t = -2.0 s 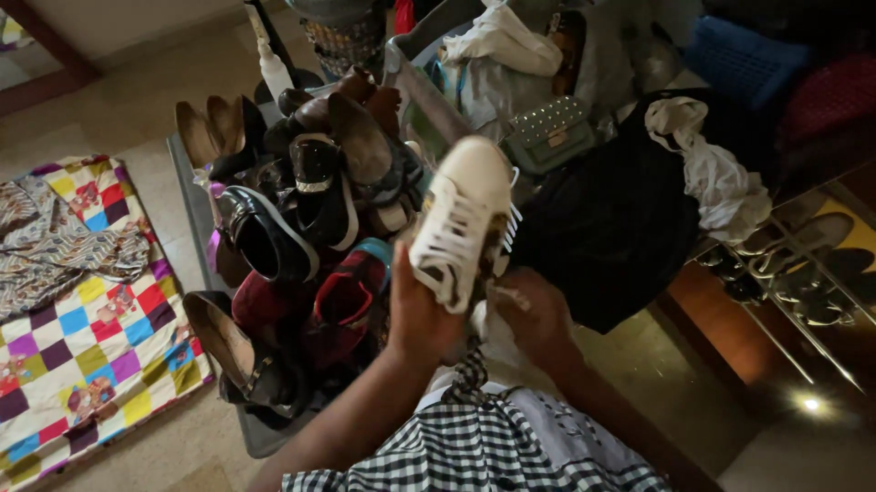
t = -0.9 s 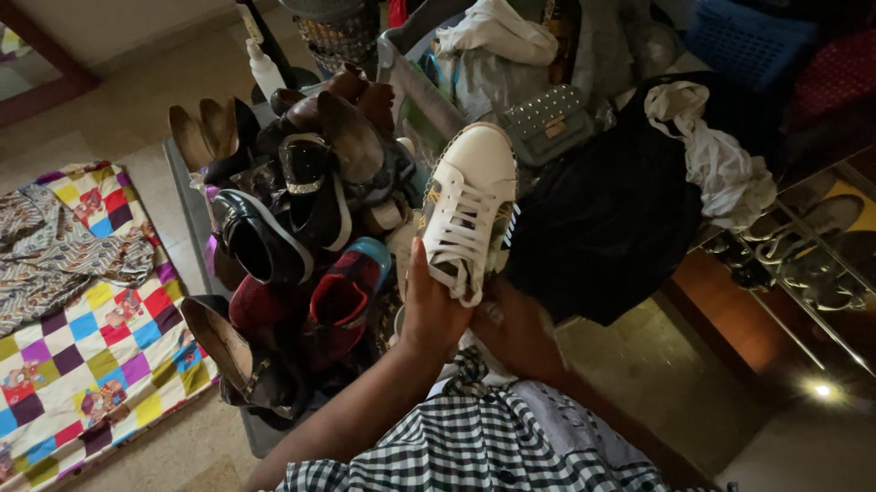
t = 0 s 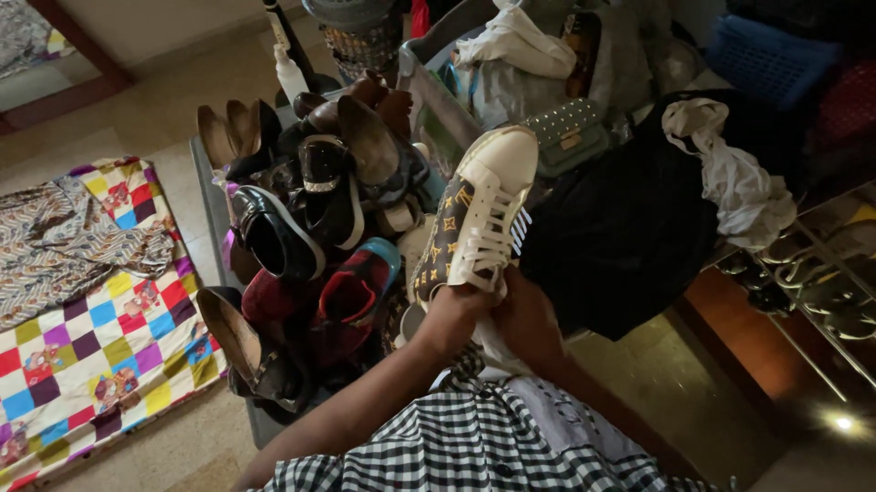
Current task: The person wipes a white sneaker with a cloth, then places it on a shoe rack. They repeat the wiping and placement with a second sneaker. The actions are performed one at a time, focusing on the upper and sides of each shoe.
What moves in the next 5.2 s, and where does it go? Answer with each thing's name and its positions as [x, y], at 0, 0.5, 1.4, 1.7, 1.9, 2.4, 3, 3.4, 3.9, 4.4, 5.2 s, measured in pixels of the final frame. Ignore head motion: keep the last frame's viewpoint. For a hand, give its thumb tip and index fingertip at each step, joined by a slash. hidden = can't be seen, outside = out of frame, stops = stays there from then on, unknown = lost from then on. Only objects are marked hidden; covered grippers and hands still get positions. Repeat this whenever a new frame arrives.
white sneaker with brown monogram sides: [476, 219] [477, 205] [465, 188] [490, 218] [466, 178] [477, 191] [483, 213] [447, 182] [395, 166] [406, 186] [432, 220]
crumpled white wiping cloth: [498, 344] [500, 338] [485, 284] [532, 218] [507, 290] [498, 301] [504, 214] [479, 272] [459, 303] [519, 279] [504, 277]
left hand: [494, 293]/[502, 283] [490, 296]/[501, 263] [477, 282]/[493, 242] [498, 298]/[513, 262] [479, 292]/[495, 265] [483, 289]/[505, 275] [485, 294]/[493, 287] [475, 276]/[483, 235] [426, 242]/[418, 243] [429, 242]/[422, 225] [483, 260]/[484, 217]
right hand: [486, 292]/[490, 275] [488, 288]/[496, 274] [474, 306]/[476, 276] [518, 212]/[520, 186] [496, 265]/[501, 246] [493, 259]/[501, 238] [498, 195]/[502, 173] [470, 246]/[472, 225] [454, 304]/[453, 284] [538, 261]/[543, 236] [494, 264]/[504, 237]

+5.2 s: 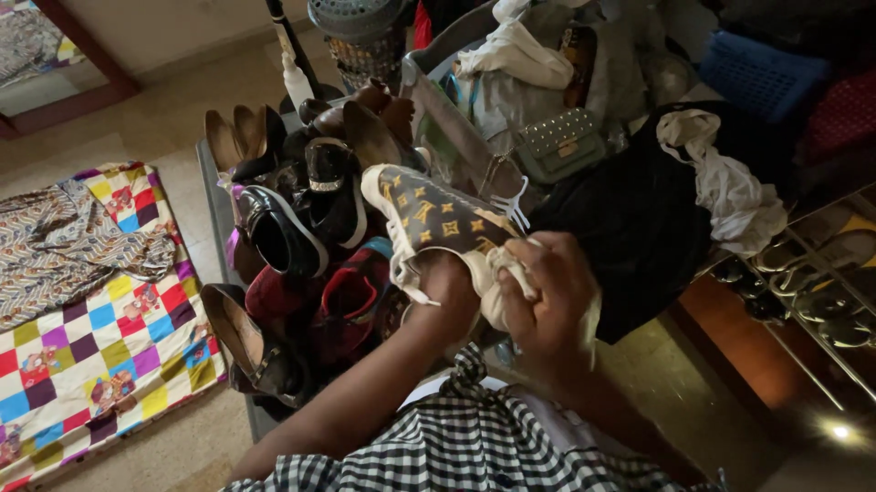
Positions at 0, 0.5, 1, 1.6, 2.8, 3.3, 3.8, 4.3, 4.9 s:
white sneaker with brown monogram sides: [435, 230] [418, 225] [451, 236] [469, 254] [450, 265] [449, 261] [452, 260] [444, 268] [434, 250]
crumpled white wiping cloth: [506, 284] [494, 295] [509, 288] [514, 294] [502, 291] [513, 295] [511, 295] [502, 283] [461, 298]
left hand: [486, 269]/[487, 228] [463, 265]/[464, 234] [471, 260]/[471, 232] [481, 263]/[495, 252] [485, 287]/[494, 282] [471, 282]/[474, 274] [442, 281]/[459, 271] [433, 276]/[455, 259] [427, 267]/[442, 240]
right hand: [497, 271]/[507, 245] [485, 286]/[491, 268] [518, 280]/[525, 257] [510, 278]/[519, 254] [476, 299]/[475, 273] [506, 274]/[511, 256] [501, 275]/[505, 260] [489, 263]/[490, 249] [455, 287]/[457, 266]

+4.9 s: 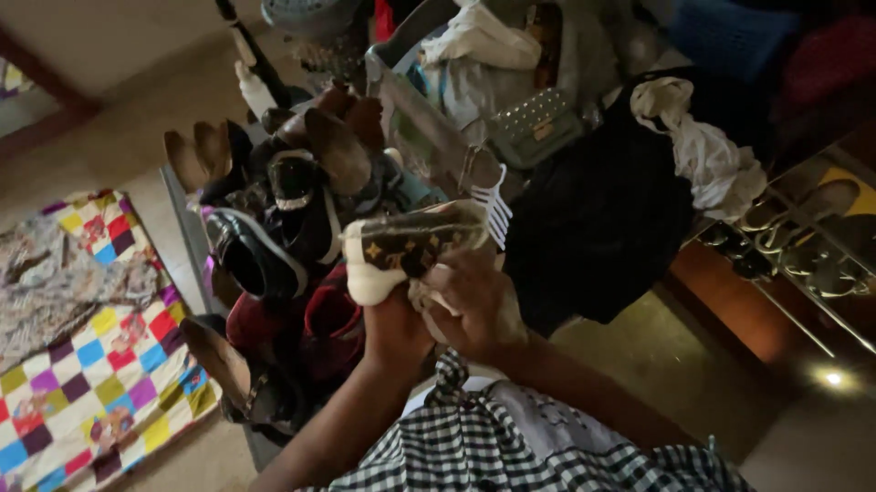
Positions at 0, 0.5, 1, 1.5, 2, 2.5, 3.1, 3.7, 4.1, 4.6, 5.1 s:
white sneaker with brown monogram sides: [413, 250] [413, 261] [449, 257] [510, 245] [664, 299] [750, 311] outside outside outside outside outside
crumpled white wiping cloth: [445, 298] [500, 290] [546, 316] [559, 390] [650, 456] [715, 439] [807, 446] [830, 403] [859, 356] [873, 333] outside
left hand: [407, 269]/[421, 240] [434, 287]/[420, 248] [484, 302]/[481, 273] [507, 312]/[509, 309] [618, 378]/[618, 367] [709, 398]/[705, 384] [854, 358]/[846, 352] [833, 354]/[814, 345] [830, 339]/[824, 332] [847, 308]/[841, 307] outside
right hand: [438, 287]/[438, 266] [507, 266]/[510, 256] [566, 281]/[558, 277] [540, 364]/[536, 318] [647, 422]/[650, 387] [717, 425]/[728, 401] [819, 420]/[841, 412] [846, 387]/[853, 384] [870, 346]/[872, 347] outside outside

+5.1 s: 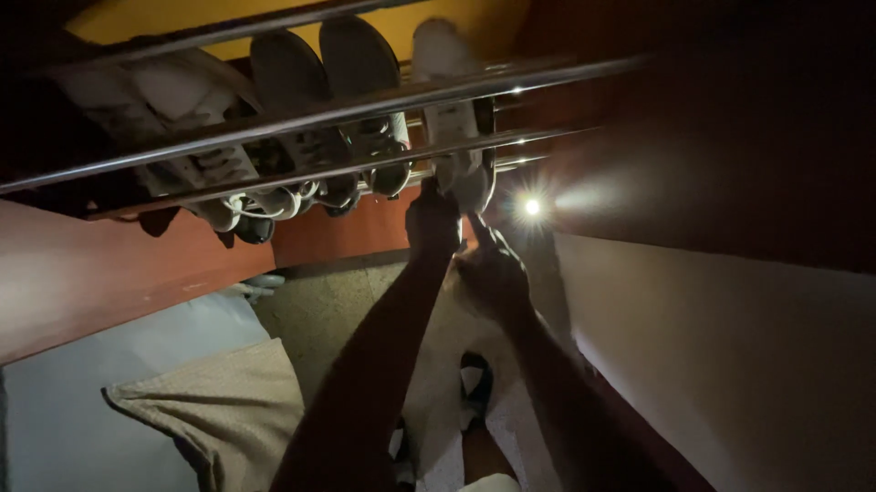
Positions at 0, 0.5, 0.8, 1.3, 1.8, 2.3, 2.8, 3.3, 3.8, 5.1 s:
white sneaker with brown monogram sides: [453, 116] [473, 86] [465, 91] [471, 82] [475, 70] [479, 68] [503, 70] [538, 106] stops
crumpled white wiping cloth: [474, 280] [476, 222] [472, 207] [475, 197] [473, 204] [478, 192] [487, 201] [477, 276] [447, 423] outside
left hand: [447, 194]/[440, 185] [457, 147]/[447, 134] [452, 149]/[449, 147] [459, 128]/[448, 128] [465, 127]/[435, 107] [467, 111]/[460, 98] [489, 110]/[477, 102] [471, 197]/[459, 173] [421, 379]/[429, 353] outside
right hand: [455, 258]/[475, 212] [465, 199]/[483, 159] [465, 177]/[481, 141] [467, 168]/[483, 131] [470, 177]/[487, 137] [471, 166]/[490, 116] [477, 172]/[500, 121] [476, 265]/[490, 240] [459, 391]/[456, 377] outside

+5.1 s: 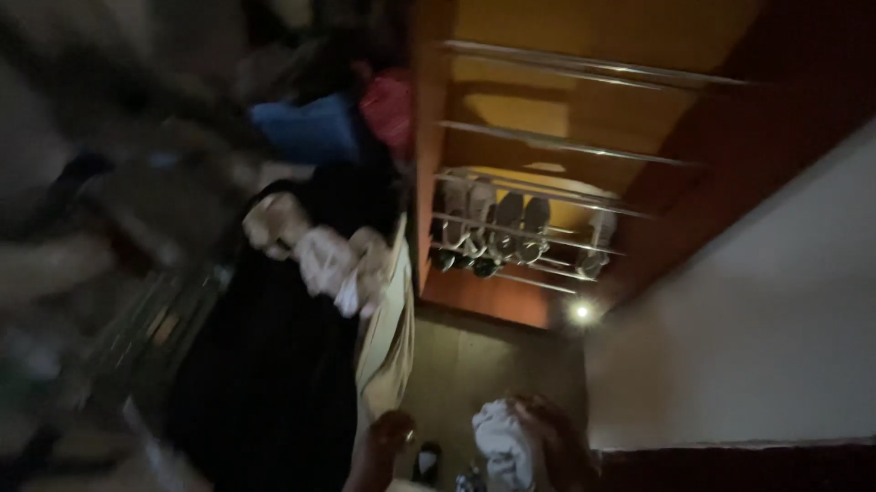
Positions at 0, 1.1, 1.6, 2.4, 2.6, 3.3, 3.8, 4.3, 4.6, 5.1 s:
crumpled white wiping cloth: [504, 444] outside outside outside outside outside outside outside outside outside
left hand: [405, 417]/[412, 421] outside outside outside outside outside outside outside outside outside
right hand: outside/[527, 478] outside outside outside outside outside outside outside outside outside

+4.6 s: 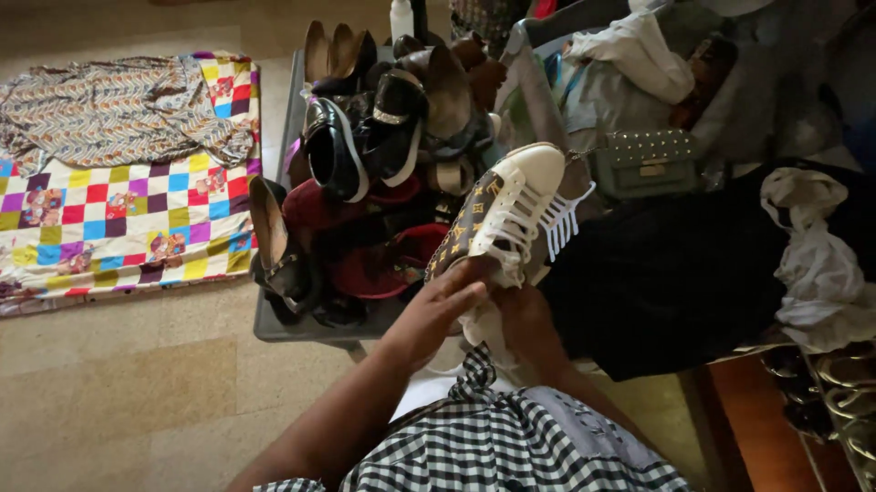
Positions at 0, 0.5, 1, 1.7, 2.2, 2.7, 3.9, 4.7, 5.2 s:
white sneaker with brown monogram sides: [498, 221] [503, 211] [429, 186] [415, 194] [406, 205] [397, 223] [387, 239] [388, 238] [397, 215]
crumpled white wiping cloth: [490, 335] [493, 330] [437, 296] [447, 259] [470, 231] [413, 211] [413, 208] [437, 218] [484, 233]
left hand: [478, 287]/[489, 261] [451, 234]/[497, 213] [340, 180]/[404, 166] [355, 195]/[410, 196] [368, 210]/[420, 212] [397, 266]/[403, 237] [412, 280]/[430, 266] [412, 277]/[434, 268] [388, 254]/[394, 233]
right hand: [497, 287]/[480, 288] [496, 294]/[490, 288] [438, 269]/[441, 257] [479, 216]/[479, 208] [506, 185]/[502, 180] [408, 200]/[409, 166] [400, 202]/[401, 185] [430, 208]/[432, 188] [500, 212]/[503, 193]

